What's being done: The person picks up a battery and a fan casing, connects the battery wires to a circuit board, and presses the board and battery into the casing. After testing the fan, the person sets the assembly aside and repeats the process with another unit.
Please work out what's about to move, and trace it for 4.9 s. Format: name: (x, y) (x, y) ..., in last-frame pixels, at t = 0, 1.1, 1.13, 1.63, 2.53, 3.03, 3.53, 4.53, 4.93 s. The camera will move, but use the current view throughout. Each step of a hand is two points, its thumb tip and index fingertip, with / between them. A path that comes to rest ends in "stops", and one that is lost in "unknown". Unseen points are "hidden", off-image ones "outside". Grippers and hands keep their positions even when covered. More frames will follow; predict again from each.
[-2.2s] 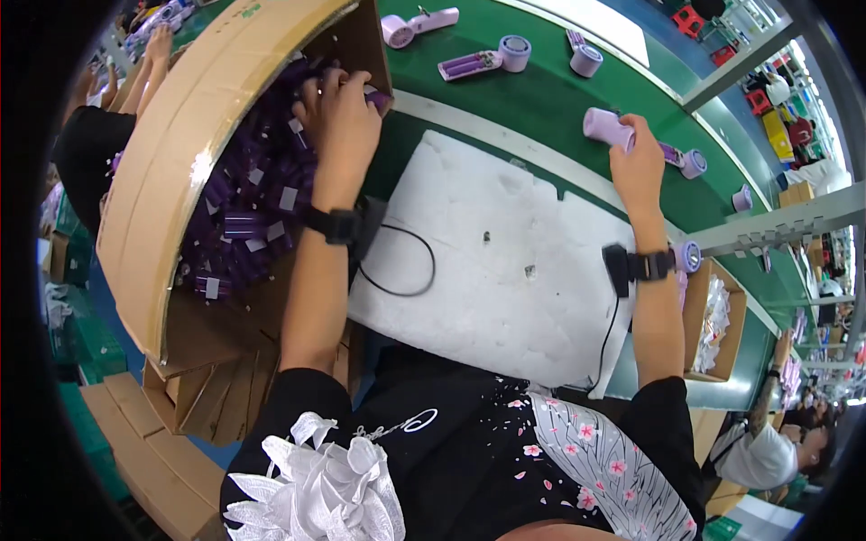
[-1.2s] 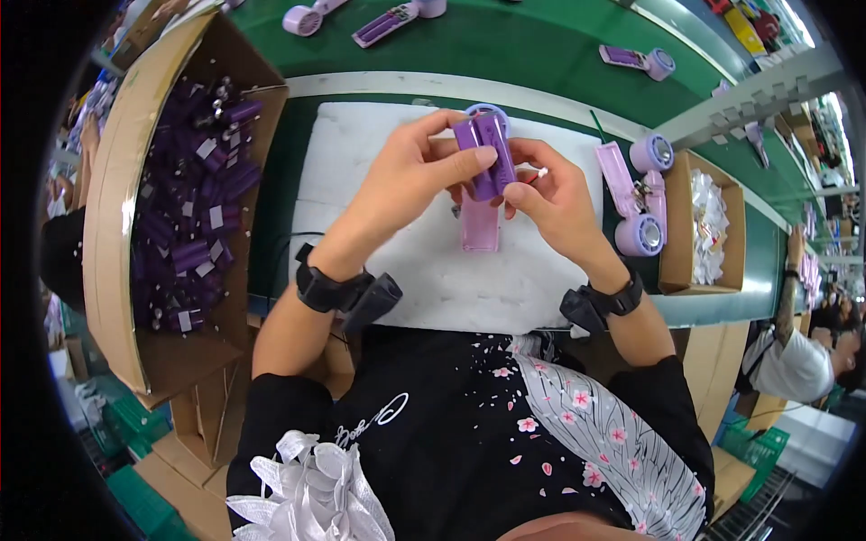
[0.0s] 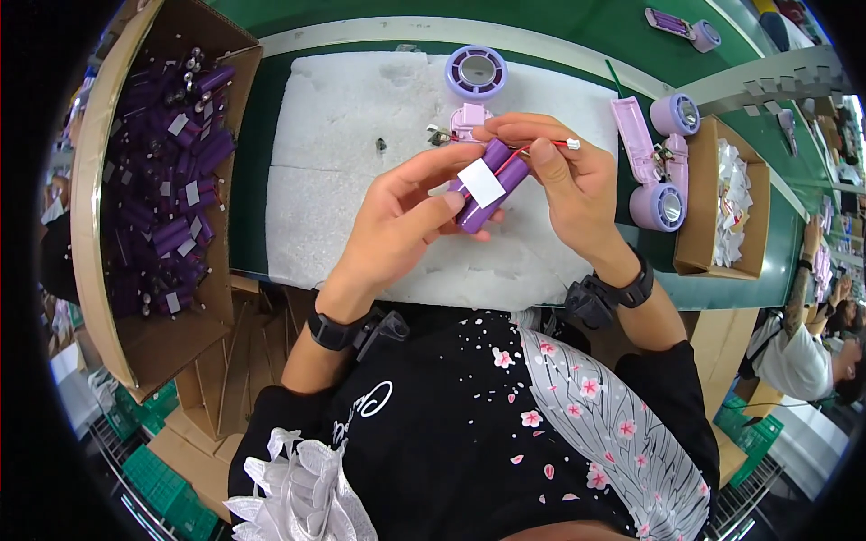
lilac handheld fan casing: (472, 116) (505, 134) (507, 135) (504, 144) (500, 137) stops
purple battery pack: (490, 185) (547, 153) (546, 155) (539, 182) hidden hidden hidden hidden hidden
small green circuit board: (437, 134) (473, 129) (474, 129) (471, 157) (468, 160) (468, 150) (469, 141) (477, 143) (491, 143)
left hand: (460, 196)/(484, 149) (488, 159)/(491, 119) (489, 157)/(491, 120) (469, 182)/(476, 160) (475, 189)/(477, 172) (485, 153)/(485, 157) (473, 170)/(490, 143) (467, 168)/(487, 135) (469, 164)/(495, 128)
right hand: (541, 141)/(496, 134) (512, 145)/(516, 128) (509, 146)/(513, 128) (502, 177)/(501, 158) (501, 180)/(498, 154) (501, 178)/(504, 157) stops

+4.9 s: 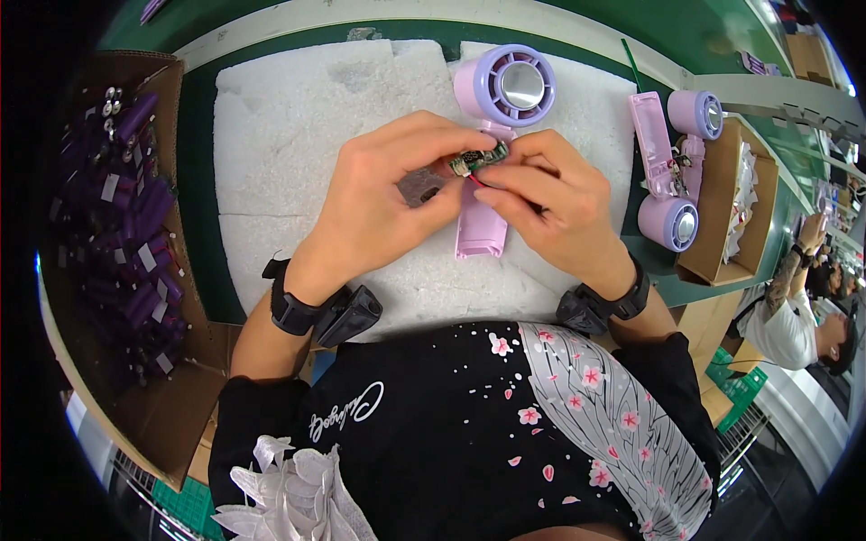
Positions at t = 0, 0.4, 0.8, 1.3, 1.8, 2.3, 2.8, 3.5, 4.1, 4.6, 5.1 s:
lilac handheld fan casing: (492, 149) (490, 161) (490, 161) (490, 161) (502, 150) (502, 152) (499, 152) (505, 150) (480, 161) stops
purple battery pack: hidden (535, 188) (519, 195) (526, 191) (552, 196) (548, 201) (551, 199) (557, 194) (553, 205) (537, 199) (537, 199)
small green circuit board: (478, 160) (488, 149) (480, 174) (480, 161) (501, 160) (498, 169) (498, 167) (509, 163) (492, 168) (500, 132) (489, 120)
lilac handheld fan casing: hidden hidden hidden hidden hidden hidden hidden hidden outside outside (595, 57)
small green circuit board: hidden hidden hidden hidden hidden hidden hidden hidden outside outside (622, 26)
white adhesive backing paper: hidden hidden hidden hidden hidden hidden hidden hidden (560, 199) (541, 198) (541, 198)
left hand: (452, 181)/(481, 138) (456, 173)/(477, 135) (442, 187)/(458, 163) (458, 183)/(467, 139) (468, 183)/(498, 139) (467, 192)/(507, 148) (461, 180)/(507, 144) (477, 163)/(511, 139) (464, 177)/(504, 157) (476, 145)/(505, 118) (473, 133)/(501, 107)
right hand: (489, 191)/(488, 173) (491, 170)/(499, 128) (475, 184)/(481, 150) (478, 179)/(491, 156) (512, 172)/(516, 151) (515, 182)/(516, 165) (514, 181)/(512, 156) (520, 171)/(526, 153) (542, 200)/(550, 173) outside (604, 99)/(623, 49)

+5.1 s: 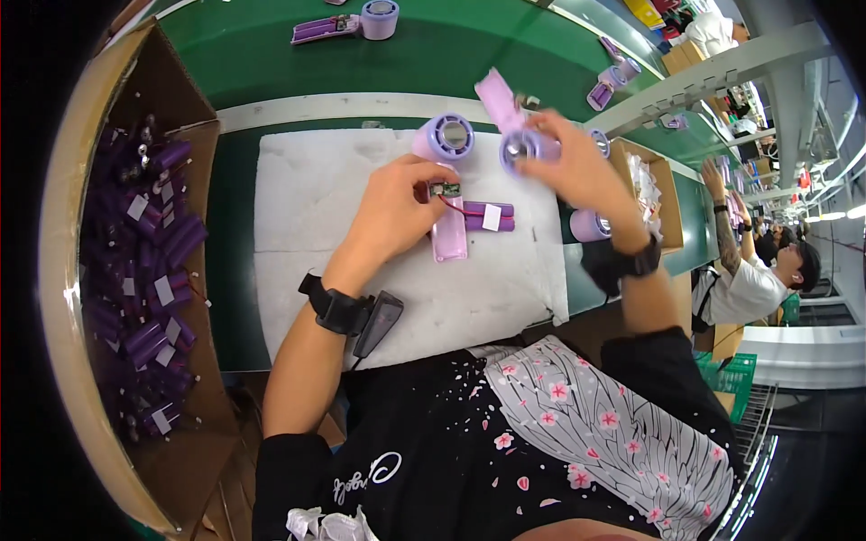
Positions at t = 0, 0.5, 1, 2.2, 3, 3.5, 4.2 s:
purple battery pack: (489, 216) (489, 216) (481, 208) (476, 211) (485, 213) (481, 217) (486, 240)
small green circuit board: (445, 189) (430, 180) (431, 184) (434, 184) (437, 184) stops
lilac handheld fan casing: (514, 127) (563, 175) stops
left hand: (435, 201)/(453, 179) (417, 193)/(433, 170) (411, 200)/(433, 177) (413, 199)/(439, 176) (419, 201)/(441, 176) (420, 198)/(445, 174) (433, 199)/(451, 173)
right hand: (525, 159)/(532, 121) (523, 215)/(532, 184) (479, 238)/(482, 229) (484, 230)/(488, 226) (657, 175)/(662, 170) (475, 234)/(470, 197) (499, 285)/(465, 206)

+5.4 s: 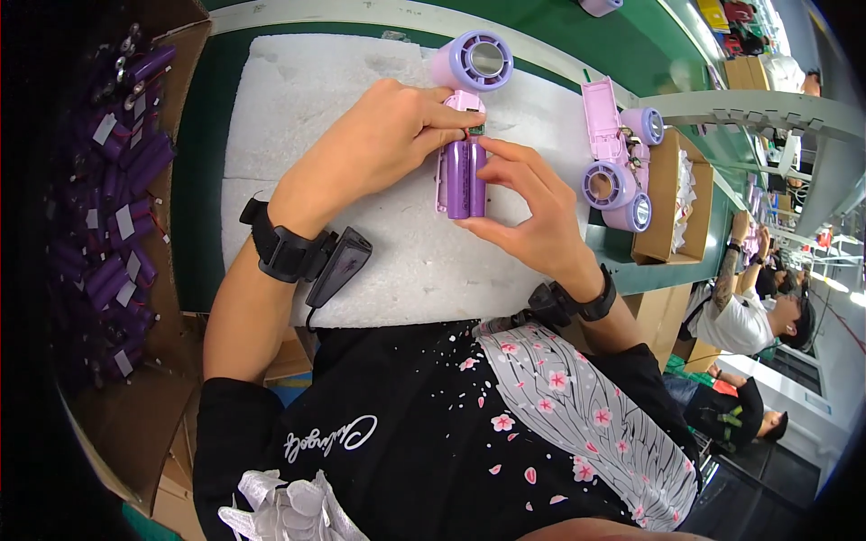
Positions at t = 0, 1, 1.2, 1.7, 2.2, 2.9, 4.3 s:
lilac handheld fan casing: (464, 124) (462, 125) (472, 117) (481, 126) outside stops
purple battery pack: (464, 177) (449, 169) (444, 166) (434, 181) (589, 1) stops
small green circuit board: (472, 130) (460, 127) (458, 130) (452, 135) outside hidden hidden
lilac handheld fan casing: (605, 149) (605, 149) (605, 149) (605, 149) (605, 149) (605, 149) (490, 161)
left hand: (452, 129)/(483, 113) (441, 161)/(470, 116) (436, 166)/(463, 111) (434, 172)/(459, 118) (400, 86)/(401, 47) (382, 84)/(383, 74) (332, 52)/(330, 25)
right hand: (468, 218)/(480, 162) (449, 203)/(480, 165) (445, 186)/(475, 141) (450, 172)/(458, 147) (482, 83)/(518, 40) (683, 451)/(688, 438) (507, 105)/(516, 75)

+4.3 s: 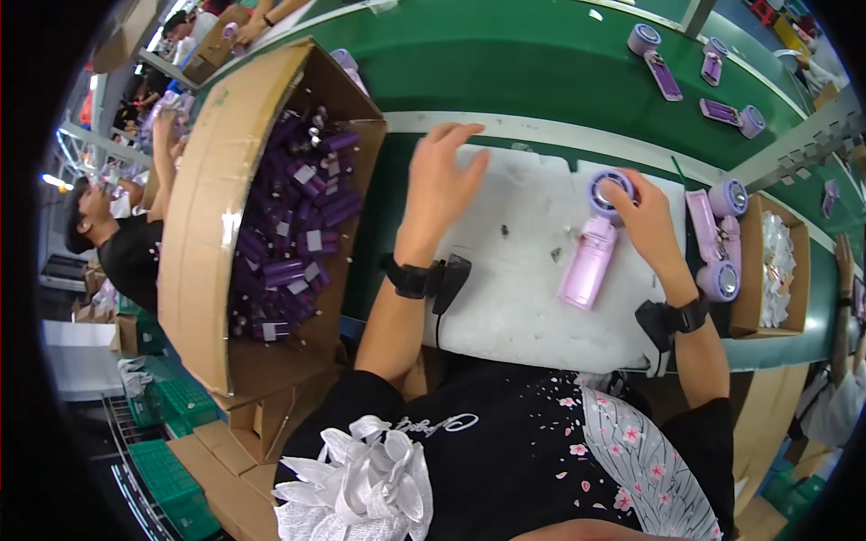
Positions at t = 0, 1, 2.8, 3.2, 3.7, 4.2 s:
lilac handheld fan casing: (597, 237) (586, 240) (604, 228) (604, 228) (606, 218) (607, 218)
purple battery pack: hidden (381, 104) (583, 259) (637, 238) (623, 227) (607, 260)
left hand: (477, 149)/(473, 129) (359, 109)/(370, 94) (581, 262)/(592, 253) (568, 246)/(569, 216) (573, 253)/(575, 220) (568, 252)/(576, 232)
right hand: (607, 190)/(615, 165) (597, 232)/(618, 186) (583, 283)/(601, 248) (615, 251)/(644, 211) (599, 235)/(628, 198) (591, 246)/(594, 229)

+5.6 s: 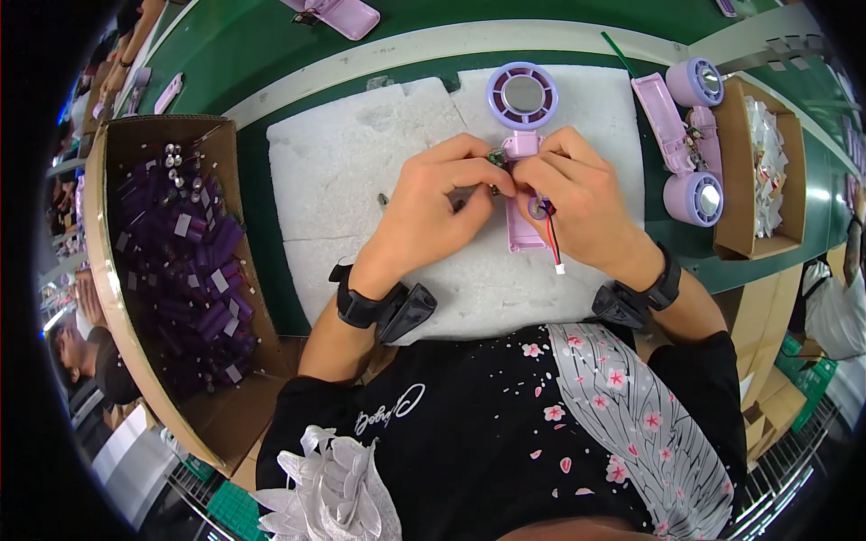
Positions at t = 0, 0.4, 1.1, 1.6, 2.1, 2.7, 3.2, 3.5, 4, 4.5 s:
purple battery pack: (541, 206) (551, 184) (546, 183) (560, 162) (565, 158) (565, 165) (567, 165) (565, 166) (562, 179) (563, 175)
small green circuit board: (495, 165) (491, 157) (490, 148) (490, 155) (489, 157) (489, 159) (489, 154) (491, 155) (513, 158) (523, 161)
left hand: (480, 196)/(502, 188) (491, 191)/(499, 173) (500, 165)/(491, 176) (489, 155)/(494, 167) (493, 169)/(496, 169) (488, 187)/(498, 143) (486, 184)/(491, 137) (485, 185)/(489, 141) (489, 186)/(509, 140) (490, 182)/(505, 153)
right hand: (526, 189)/(531, 184) (522, 182)/(526, 142) (516, 172)/(518, 150) (514, 173)/(519, 157) (519, 182)/(521, 164) (526, 187)/(517, 174) (527, 184)/(519, 171) (528, 183)/(519, 170) (524, 181)/(522, 153) (526, 176)/(528, 141)

